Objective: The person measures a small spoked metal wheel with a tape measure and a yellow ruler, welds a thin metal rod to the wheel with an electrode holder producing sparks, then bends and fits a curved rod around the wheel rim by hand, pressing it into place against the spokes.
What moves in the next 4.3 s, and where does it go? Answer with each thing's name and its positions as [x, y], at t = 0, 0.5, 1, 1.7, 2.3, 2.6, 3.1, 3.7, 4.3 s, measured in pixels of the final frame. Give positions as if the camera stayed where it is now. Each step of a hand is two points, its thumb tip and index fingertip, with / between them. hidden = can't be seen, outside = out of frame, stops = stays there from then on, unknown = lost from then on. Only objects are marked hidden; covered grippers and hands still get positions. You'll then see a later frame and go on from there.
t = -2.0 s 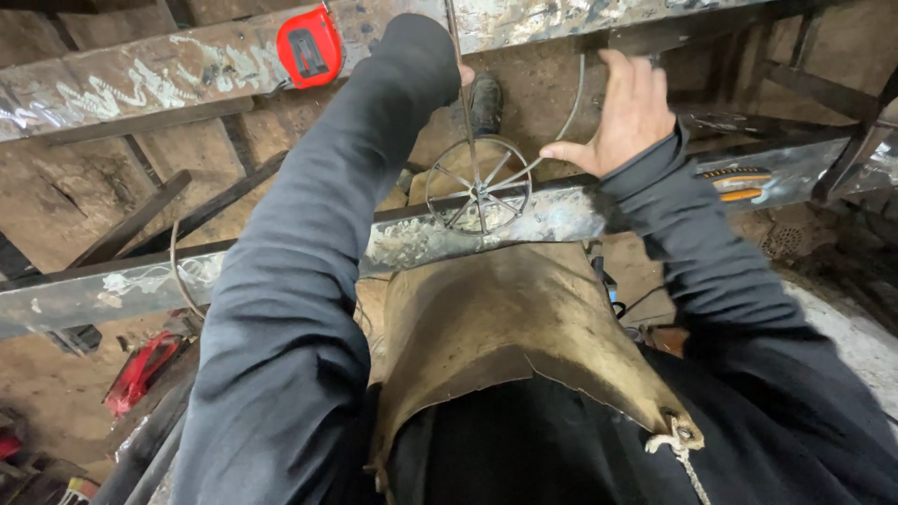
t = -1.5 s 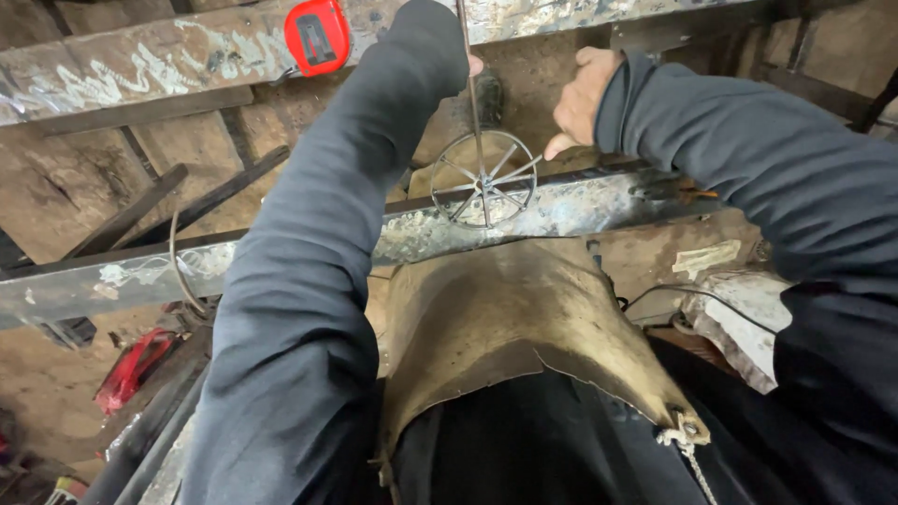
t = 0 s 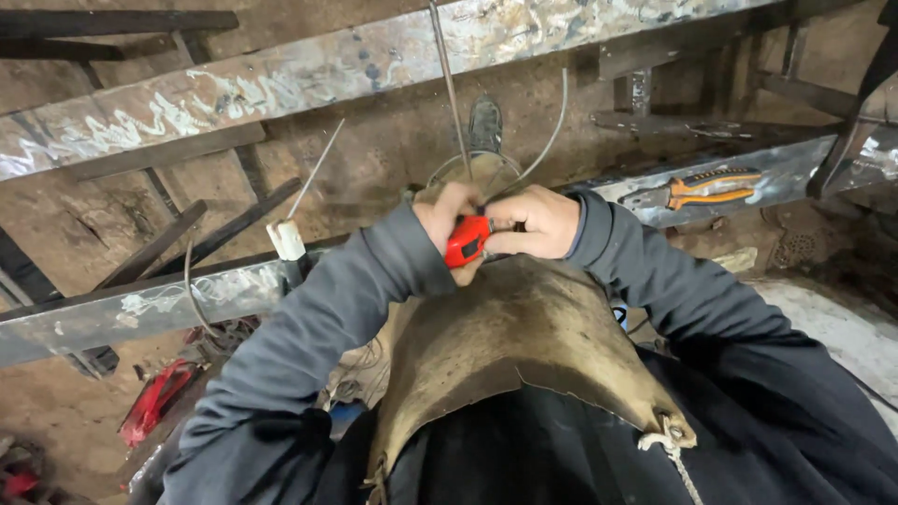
red tape measure: [467, 240] [377, 145] [377, 130] [377, 128] [447, 133] [444, 131] [375, 133] [378, 136] [383, 131]
spoked metal wheel with welded fork and frame rod: [473, 182] [477, 200] stops
left hand: [478, 259]/[475, 196] [386, 157]/[386, 123] [382, 142]/[383, 105] [381, 139]/[382, 100] [452, 141]/[459, 117] [448, 135]/[456, 113] [382, 145]/[377, 114] [385, 151]/[380, 115] [390, 151]/[385, 107]
right hand: [492, 249]/[490, 233] [556, 143]/[565, 136] [551, 142]/[568, 158] [543, 137]/[554, 111] [541, 137]/[568, 128] [541, 139]/[566, 129] [541, 142]/[555, 117] stops

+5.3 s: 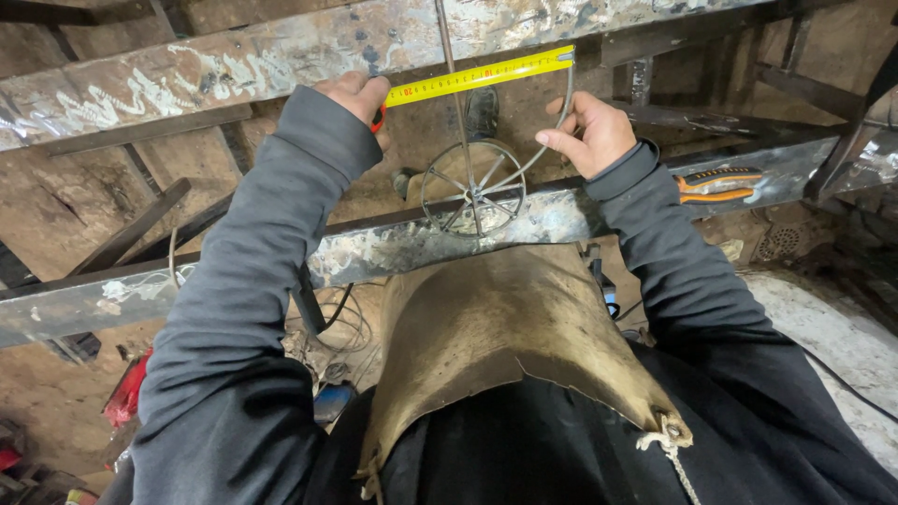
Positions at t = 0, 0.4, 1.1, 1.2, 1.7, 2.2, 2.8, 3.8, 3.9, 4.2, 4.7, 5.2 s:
red tape measure: [377, 118] [377, 113] [303, 38] [305, 41] [278, 42] stops
spoked metal wheel with welded fork and frame rod: [474, 192] [474, 192] [475, 190] [474, 189] [472, 191] [479, 205] [523, 243] [528, 279] [528, 283] [495, 239] [497, 262] [498, 264]
left hand: [383, 138]/[379, 91] [382, 131]/[380, 81] [323, 60]/[271, 3] [330, 61]/[280, 13] [457, 93]/[448, 72] [476, 106]/[471, 94] [539, 228]/[520, 216] [540, 256]/[532, 245] [539, 261]/[528, 252] [501, 296]/[521, 292] [493, 339]/[515, 333] [517, 313]/[524, 299]
right hand: [540, 136]/[558, 118] [541, 136]/[556, 116] [546, 131]/[559, 136] [545, 133]/[564, 141] [560, 132]/[576, 118] [602, 151]/[614, 146] [616, 210]/[624, 208] [561, 275]/[562, 259] [569, 272]/[568, 256] [579, 254]/[582, 234] [533, 246]/[533, 221] [505, 345]/[519, 317]

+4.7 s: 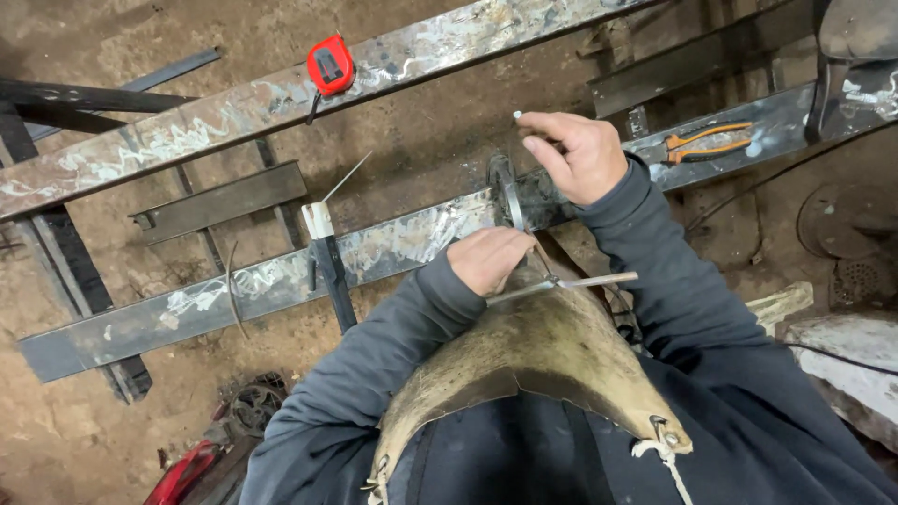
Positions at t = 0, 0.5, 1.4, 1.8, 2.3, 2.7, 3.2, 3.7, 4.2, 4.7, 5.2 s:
spoked metal wheel with welded fork and frame rod: [511, 201] [510, 192] [525, 198] [526, 188] [525, 181] [529, 165] [526, 164] stops
curved rusty metal rod: [230, 290] [230, 290] [212, 279] [231, 279] [216, 288] [221, 283] [330, 233] [445, 172] [459, 163] [459, 152] [458, 152]
left hand: [514, 258]/[532, 240] [533, 231]/[535, 204] [229, 275]/[210, 274] [246, 284]/[224, 282] [223, 292]/[211, 292] [226, 285]/[215, 285] [327, 226]/[317, 216] [445, 169]/[439, 162] [450, 156]/[444, 149] [456, 150]/[449, 145] [455, 148]/[446, 144]
right hand: [531, 139]/[526, 115] [520, 236]/[527, 197] [551, 90]/[543, 90] [524, 82]/[516, 88] [513, 75]/[507, 85] [507, 57]/[508, 74] [502, 60]/[506, 76] [558, 77]/[562, 66] [535, 131]/[539, 123] [520, 151]/[532, 137] [508, 148]/[512, 141]

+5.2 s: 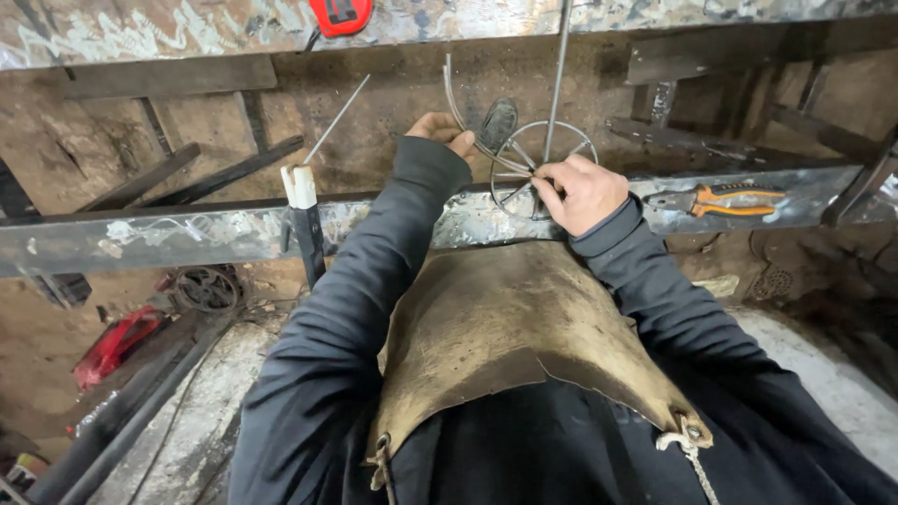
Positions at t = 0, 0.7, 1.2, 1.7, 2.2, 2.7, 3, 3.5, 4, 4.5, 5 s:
curved rusty metal rod: [473, 142] [471, 110] [486, 166] [470, 138] [473, 136] stops
left hand: [469, 134]/[460, 121] [466, 131]/[466, 107] [463, 183]/[472, 160] [452, 122]/[453, 125] [463, 112]/[461, 118] [467, 111]/[459, 110] stops
right hand: [534, 182]/[540, 175] [539, 163]/[551, 141] [518, 199]/[512, 209] [522, 181]/[535, 158] [532, 180]/[548, 158] [532, 170]/[539, 164] [532, 170]/[540, 166] [530, 172]/[539, 168] [539, 176]/[558, 173] [534, 169]/[539, 162] [537, 171]/[550, 165]

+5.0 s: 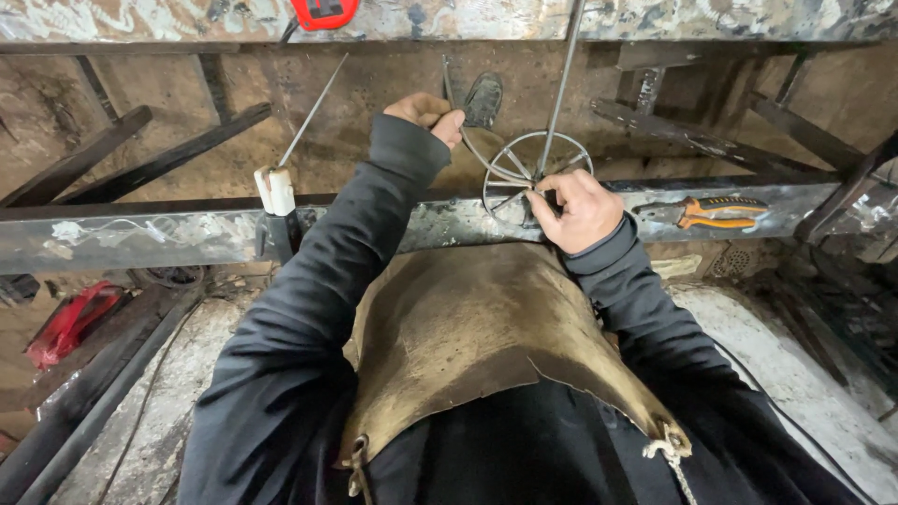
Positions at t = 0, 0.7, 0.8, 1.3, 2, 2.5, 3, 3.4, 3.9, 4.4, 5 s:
curved rusty metal rod: [470, 146] [469, 148] [468, 149] [464, 145] [468, 150] [467, 150] [469, 148] [469, 148] [466, 146] [463, 182] [460, 172]
left hand: [459, 116]/[452, 112] [459, 118]/[453, 112] [459, 115]/[455, 111] [452, 111]/[449, 111] [453, 113]/[451, 112] [453, 112]/[454, 111] [453, 111]/[454, 111] [452, 111]/[452, 110] [451, 111]/[453, 112] [467, 136]/[469, 124] [450, 194]/[471, 174]
right hand: [532, 192]/[546, 187] [527, 192]/[533, 187] [525, 193]/[531, 188] [523, 194]/[531, 189] [533, 200]/[545, 199] [532, 198]/[545, 197] [529, 209]/[552, 217] [529, 209]/[552, 219] [526, 198]/[540, 190] [499, 217]/[510, 206] [526, 200]/[523, 202]

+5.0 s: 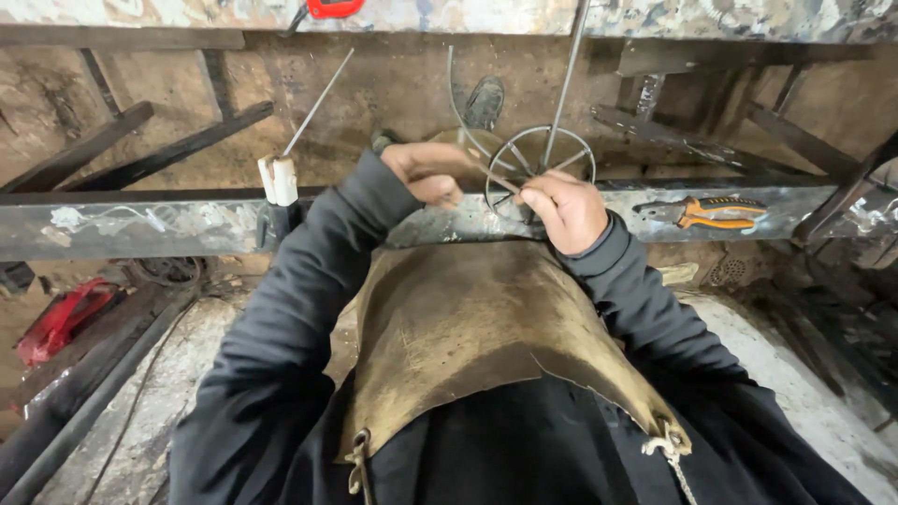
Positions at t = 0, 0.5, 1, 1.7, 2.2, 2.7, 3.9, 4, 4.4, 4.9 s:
curved rusty metal rod: [460, 157] [474, 137] [472, 135] [476, 132] [477, 134] [477, 133] [476, 135] [473, 134] [481, 141] [469, 130]
left hand: [450, 179]/[472, 159] [453, 112]/[455, 110] [453, 107]/[456, 108] [462, 99]/[464, 100] [461, 101]/[463, 100] [461, 102]/[463, 102] stops
right hand: [527, 187]/[524, 190] [562, 171]/[578, 165] [534, 174]/[546, 161] [532, 170]/[538, 165] [531, 172]/[539, 169] [531, 171]/[539, 169] [538, 181]/[549, 174] [546, 186]/[561, 183] [537, 183]/[548, 177] [525, 179]/[531, 173]

